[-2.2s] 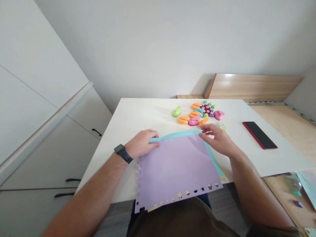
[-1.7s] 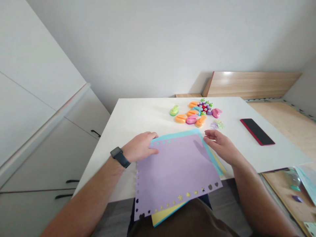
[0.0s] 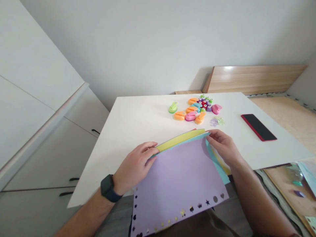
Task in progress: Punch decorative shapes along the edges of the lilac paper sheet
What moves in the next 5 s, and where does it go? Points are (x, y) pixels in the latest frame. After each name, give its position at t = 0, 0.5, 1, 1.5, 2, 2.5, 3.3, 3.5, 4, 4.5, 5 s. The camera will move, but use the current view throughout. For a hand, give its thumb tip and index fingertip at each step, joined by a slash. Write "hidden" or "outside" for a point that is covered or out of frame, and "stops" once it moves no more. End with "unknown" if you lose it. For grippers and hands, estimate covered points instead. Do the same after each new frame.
lilac paper sheet with punched edges: (179, 182) (178, 183) (176, 184) (176, 183) (174, 185) (173, 184) (173, 184) (173, 189) (174, 195) (172, 183) (174, 183)
white paper sheet: hidden hidden (193, 139) (185, 133) (183, 134) (184, 135) (182, 137) (180, 152) (184, 158) (168, 145) (174, 134)
stack of blue and yellow paper sheets: (183, 139) (183, 138) (181, 139) (183, 141) (214, 163) (215, 164) (214, 165) (213, 164) (214, 166) (212, 163) (217, 166)
left hand: (155, 156)/(159, 154) (156, 159)/(159, 153) (154, 155)/(155, 154) (151, 148)/(152, 150) (148, 145)/(147, 148) (146, 145)/(145, 147) (147, 154)/(148, 152) (148, 168)/(154, 165) (150, 179)/(158, 177) (141, 156)/(138, 149) (135, 148)/(137, 145)
right hand: (207, 136)/(206, 133) (205, 138)/(207, 137) (205, 140)/(206, 136) (207, 139)/(209, 137) (209, 149)/(212, 148) (211, 151)/(214, 151) (211, 152)/(214, 152) (213, 154)/(216, 156) (214, 155)/(213, 153) (209, 148)/(212, 146) (213, 142)/(217, 141)

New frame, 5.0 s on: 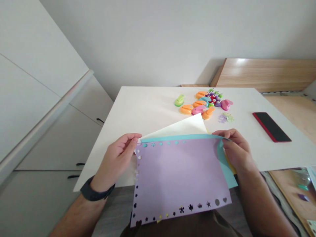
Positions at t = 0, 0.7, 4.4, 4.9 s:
lilac paper sheet with punched edges: (179, 178) (178, 179) (232, 119) (250, 142)
white paper sheet: (180, 128) (178, 131) hidden (171, 167)
stack of blue and yellow paper sheets: (225, 165) (192, 129) stops
right hand: (222, 139)/(226, 138) (213, 153)/(211, 148) (295, 122)/(284, 123) (314, 118)/(293, 118)

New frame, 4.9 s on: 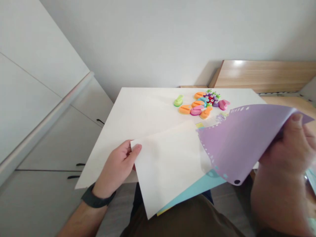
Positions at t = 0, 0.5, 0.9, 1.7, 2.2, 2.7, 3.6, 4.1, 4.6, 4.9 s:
lilac paper sheet with punched edges: (244, 138) (223, 147) (208, 153) (198, 163) (185, 164) (183, 159) (178, 134) (182, 130) stops
white paper sheet: (170, 165) (169, 167) (161, 170) (158, 190) (155, 207) (155, 197) (128, 135) hidden hidden hidden
stack of blue and yellow paper sheets: (195, 189) (195, 189) (195, 189) (195, 189) (195, 189) (189, 127) (182, 104) (188, 113) (185, 111) (177, 111)
left hand: (142, 146)/(140, 150) (144, 149)/(140, 140) (145, 150)/(142, 140) unknown

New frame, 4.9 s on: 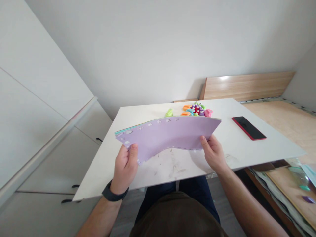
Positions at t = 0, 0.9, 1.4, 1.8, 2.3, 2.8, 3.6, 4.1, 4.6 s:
lilac paper sheet with punched edges: (168, 135) (168, 139) (165, 147) (165, 149) stops
left hand: (137, 145)/(138, 137) (137, 144)/(140, 137) (140, 146)/(138, 152) (140, 147)/(138, 153) (139, 148)/(135, 154) (141, 148)/(136, 154) (141, 149)/(140, 151) unknown
right hand: (202, 138)/(198, 132) (200, 142)/(197, 137) (192, 145)/(191, 145) (191, 145)/(191, 144) (190, 145)/(191, 142) (190, 145)/(191, 143) (197, 144)/(199, 137) (179, 186)/(178, 187) (196, 180)/(195, 177)

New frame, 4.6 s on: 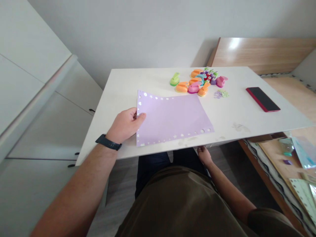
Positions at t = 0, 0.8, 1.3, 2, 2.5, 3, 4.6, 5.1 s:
lilac paper sheet with punched edges: (172, 118) (173, 119) (173, 119) (171, 117) (172, 116) (173, 119) (171, 126) (171, 126)
left hand: (146, 116)/(143, 119) (146, 115)/(143, 119) (146, 115)/(144, 118) (145, 113)/(140, 119) (144, 111)/(141, 114) (144, 112)/(137, 120) (160, 99)/(160, 100) (160, 100)/(160, 101)
right hand: (197, 149)/(196, 146) (209, 150)/(207, 149) (241, 128)/(245, 123) (231, 113)/(232, 111) (229, 114)/(230, 111) (226, 114)/(227, 111) unknown

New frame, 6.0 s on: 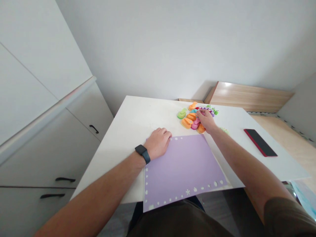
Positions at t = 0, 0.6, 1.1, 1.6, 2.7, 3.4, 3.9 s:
green craft punch: (182, 114) (180, 113) (170, 111) (155, 109) (145, 104) stops
pink craft punch: (196, 124) (191, 123) (177, 124) (160, 123) (147, 121) stops
pink craft punch: hidden (197, 112) (184, 112) (166, 111) (155, 110) stops
orange craft punch: (187, 122) (183, 123) (171, 120) (154, 120) (140, 118) stops
orange craft punch: (201, 128) (196, 128) (183, 128) (167, 127) (155, 123) stops
orange craft punch: (192, 117) (187, 116) (176, 114) (159, 112) (147, 110) stops
orange craft punch: (193, 106) (193, 106) (193, 106) (193, 106) (193, 106) (193, 106) (184, 103)
blue craft punch: (194, 111) (190, 110) (182, 107) (181, 109) stops
bunch of small googly-eyed toys: (208, 110) (208, 110) (208, 110) (208, 110) (208, 110) (203, 109) (195, 110)
right hand: (197, 111)/(199, 110) (192, 112)/(194, 110) (179, 111)/(181, 110) (162, 110)/(165, 108) (203, 97)/(204, 96) (207, 103)/(208, 106) (199, 103)/(199, 106)

